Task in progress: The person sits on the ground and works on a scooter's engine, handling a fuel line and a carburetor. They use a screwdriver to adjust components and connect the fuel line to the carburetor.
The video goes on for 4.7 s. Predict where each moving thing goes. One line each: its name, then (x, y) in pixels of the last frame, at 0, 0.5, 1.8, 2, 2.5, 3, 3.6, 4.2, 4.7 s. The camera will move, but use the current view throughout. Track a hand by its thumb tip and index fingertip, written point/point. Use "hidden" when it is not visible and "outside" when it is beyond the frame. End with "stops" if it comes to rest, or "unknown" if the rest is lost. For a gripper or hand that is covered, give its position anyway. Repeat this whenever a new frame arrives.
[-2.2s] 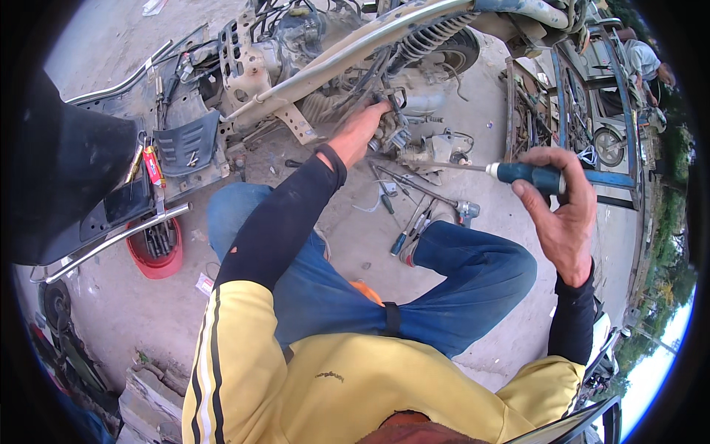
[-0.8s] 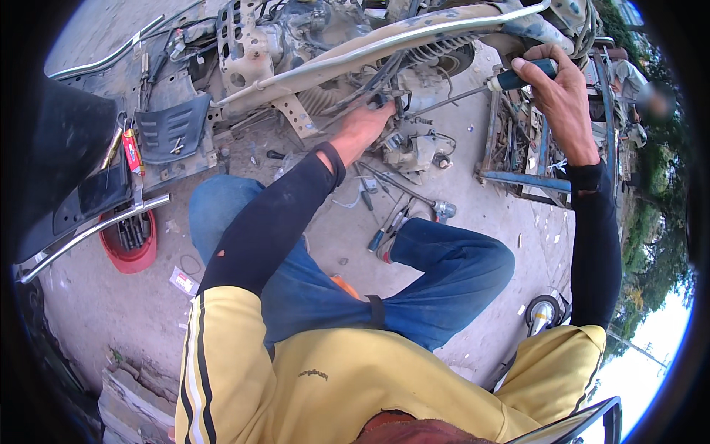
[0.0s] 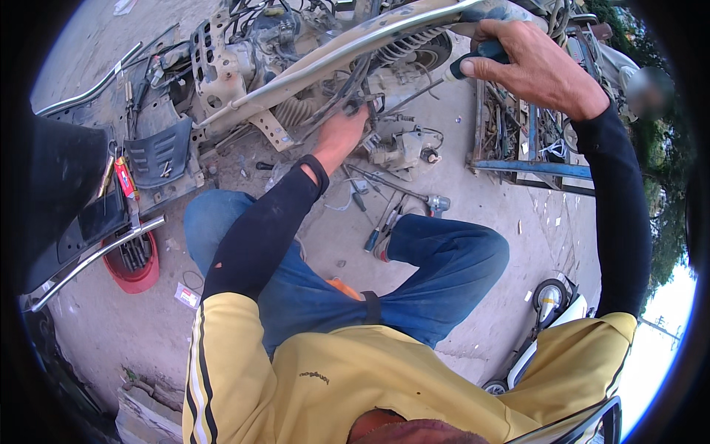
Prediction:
screwdriver with dark green handle: (446, 78) (430, 77) (429, 88) (430, 83) (443, 94) (434, 88) (400, 78) (403, 87) (397, 97)
left hand: (372, 104)/(341, 102) (368, 106)/(345, 108) (374, 110)/(352, 108) (371, 108)/(351, 107) (363, 99)/(369, 103) (363, 101)/(368, 103) (365, 104)/(361, 103) (364, 107)/(362, 106) (371, 106)/(369, 106)
right hand: (468, 60)/(481, 46) (459, 69)/(467, 48) (448, 87)/(468, 65) (448, 84)/(472, 64) (479, 96)/(490, 71) (462, 89)/(473, 67) (425, 55)/(453, 53) (423, 66)/(445, 61) (431, 78)/(452, 73)

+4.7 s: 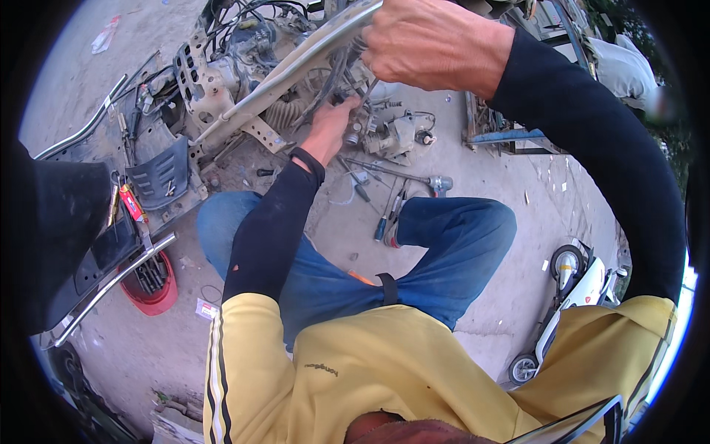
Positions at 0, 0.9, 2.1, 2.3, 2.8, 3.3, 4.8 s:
screwdriver with dark green handle: (374, 83) (380, 90) (408, 89) (386, 98) (397, 94) (401, 84) (412, 85)
right hand: (403, 60)/(421, 51) (401, 76)/(423, 72) (441, 82)/(450, 79) (430, 94)/(444, 101) (434, 97)/(445, 95) (427, 70)/(438, 64) (436, 75)/(455, 70)

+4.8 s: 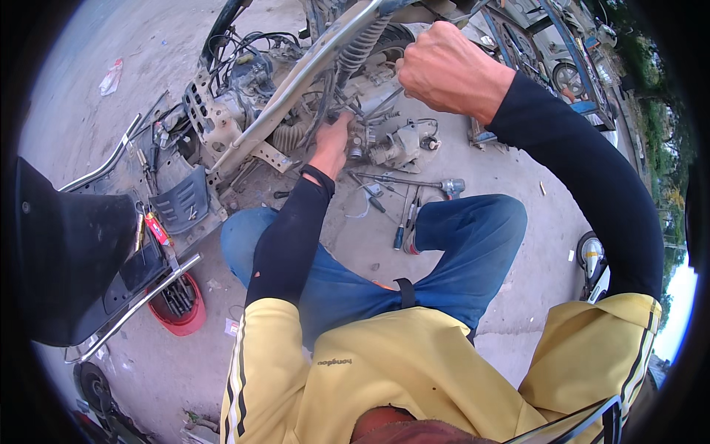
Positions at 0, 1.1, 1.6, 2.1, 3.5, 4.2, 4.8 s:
screwdriver with dark green handle: (394, 94) (392, 95) (394, 82) (373, 94) (454, 204) (374, 240) (365, 256)
left hand: (353, 113)/(346, 115) (353, 113)/(346, 116) (354, 114)/(349, 117) (352, 113)/(345, 114) (351, 114)/(356, 117) (333, 109)/(366, 113) (333, 117)/(368, 117)
right hand: (415, 80)/(430, 72) (414, 87)/(427, 71) (421, 69)/(439, 59) (396, 73)/(408, 66) (483, 211)/(498, 209) (384, 246)/(388, 230) (392, 171)/(395, 127)

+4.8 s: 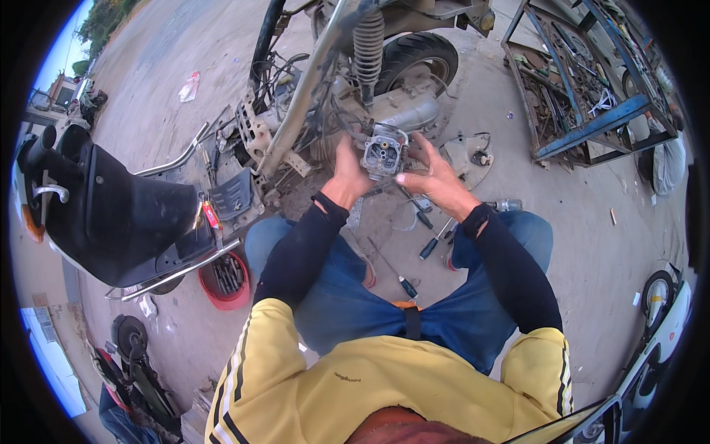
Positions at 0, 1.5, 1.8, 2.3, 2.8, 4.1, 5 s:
left hand: (355, 127)/(389, 126) (351, 137)/(371, 134) (359, 142)/(377, 140) (353, 137)/(365, 137) (337, 147)/(341, 148) (403, 252)/(402, 230) (228, 225)/(226, 223)
right hand: (400, 178)/(416, 134) (398, 182)/(410, 145) (399, 182)/(412, 149) (386, 170)/(400, 138) (388, 165)/(400, 149) (412, 239)/(415, 231) (394, 238)/(389, 229)

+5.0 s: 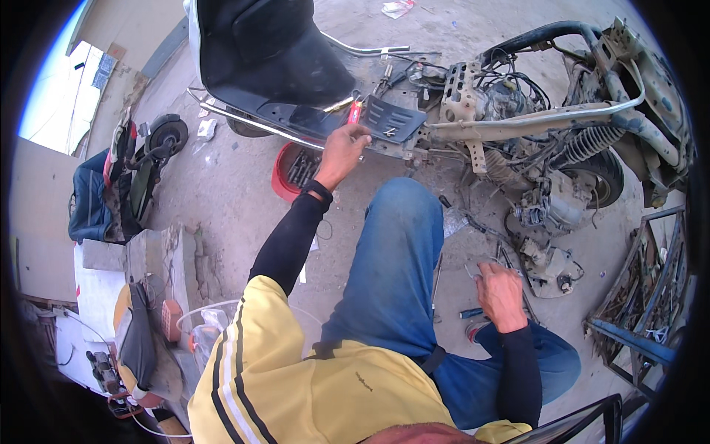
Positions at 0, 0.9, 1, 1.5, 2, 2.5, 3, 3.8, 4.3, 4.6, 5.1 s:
left hand: (368, 138)/(366, 135) (388, 135)/(374, 135) (392, 136)/(374, 136) (381, 129)/(367, 132) (370, 126)/(359, 124) (379, 110)/(372, 108) (385, 110)/(379, 108) (350, 118)/(347, 119) (355, 130)/(348, 129) (357, 135)/(350, 132) (374, 128)/(371, 125)
right hand: (479, 279)/(482, 269) (482, 278)/(486, 269) (483, 279)/(486, 269) (484, 279)/(487, 270) (480, 283)/(482, 277) (469, 280)/(473, 274) (467, 282)/(472, 281) (469, 276)/(470, 281) (485, 284)/(484, 280) (487, 285)/(486, 280) (489, 282)/(489, 277)

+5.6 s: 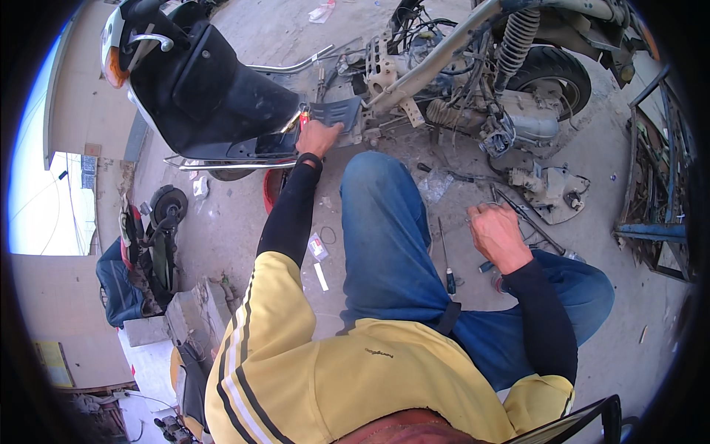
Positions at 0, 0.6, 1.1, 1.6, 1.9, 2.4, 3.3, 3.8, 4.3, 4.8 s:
small brass carburetor jet: hidden hidden (345, 108) (483, 183) (505, 183) (557, 159) (582, 159) stops
left hand: (340, 128)/(322, 133) (335, 124)/(316, 130) (344, 108)/(345, 118) (480, 174)/(474, 184) (500, 173)/(492, 184) (496, 130)/(480, 129) (499, 121)/(507, 130) stops
right hand: (477, 224)/(478, 219) (477, 224)/(480, 220) (470, 204)/(470, 197) (485, 201)/(494, 190) (506, 194)/(513, 188) (555, 162)/(556, 161) (584, 165)/(582, 150) (591, 159)/(583, 150) stops

